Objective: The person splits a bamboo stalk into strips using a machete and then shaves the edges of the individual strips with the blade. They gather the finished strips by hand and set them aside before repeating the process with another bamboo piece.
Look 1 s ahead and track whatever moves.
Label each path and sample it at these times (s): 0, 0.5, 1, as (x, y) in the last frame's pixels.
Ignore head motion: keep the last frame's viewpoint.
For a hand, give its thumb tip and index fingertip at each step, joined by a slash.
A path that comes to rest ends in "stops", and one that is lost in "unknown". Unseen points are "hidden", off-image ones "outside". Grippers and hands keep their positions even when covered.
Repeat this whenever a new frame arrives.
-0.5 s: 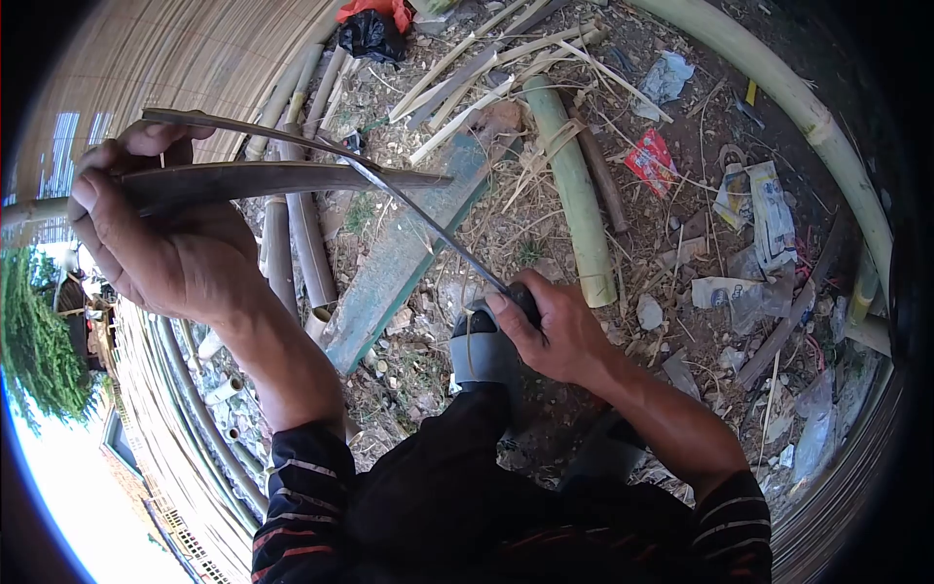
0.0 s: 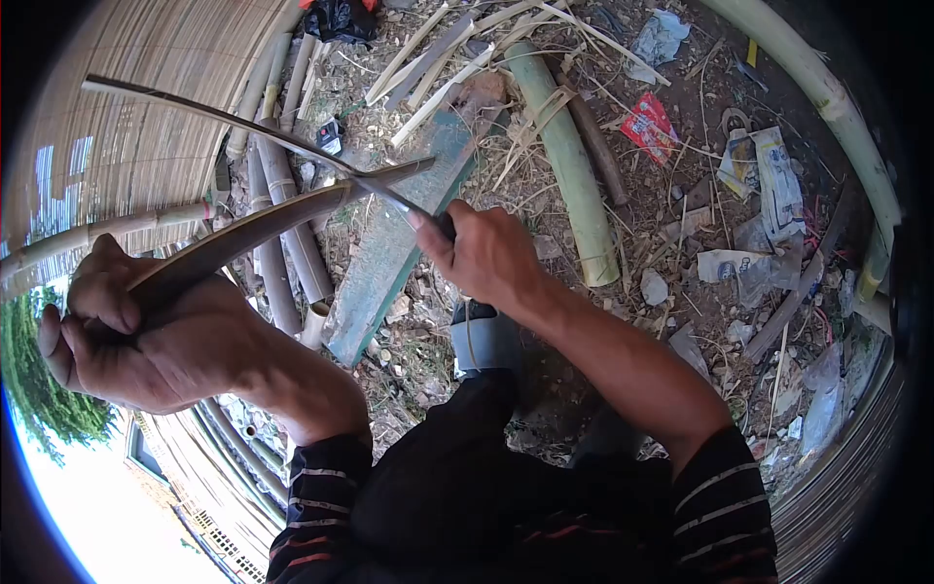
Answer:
machete with dark handle: (358, 175) (310, 178) (442, 176)
wide dark bamboo strip: (255, 229) (262, 199) (261, 186)
thin bamboo sliver: (204, 109) (238, 88) (423, 77)
left hand: (75, 334)/(58, 318) (62, 277)/(45, 261) (68, 252)/(69, 253)
right hand: (400, 256)/(445, 249) (406, 226)/(446, 238) (466, 213)/(485, 252)

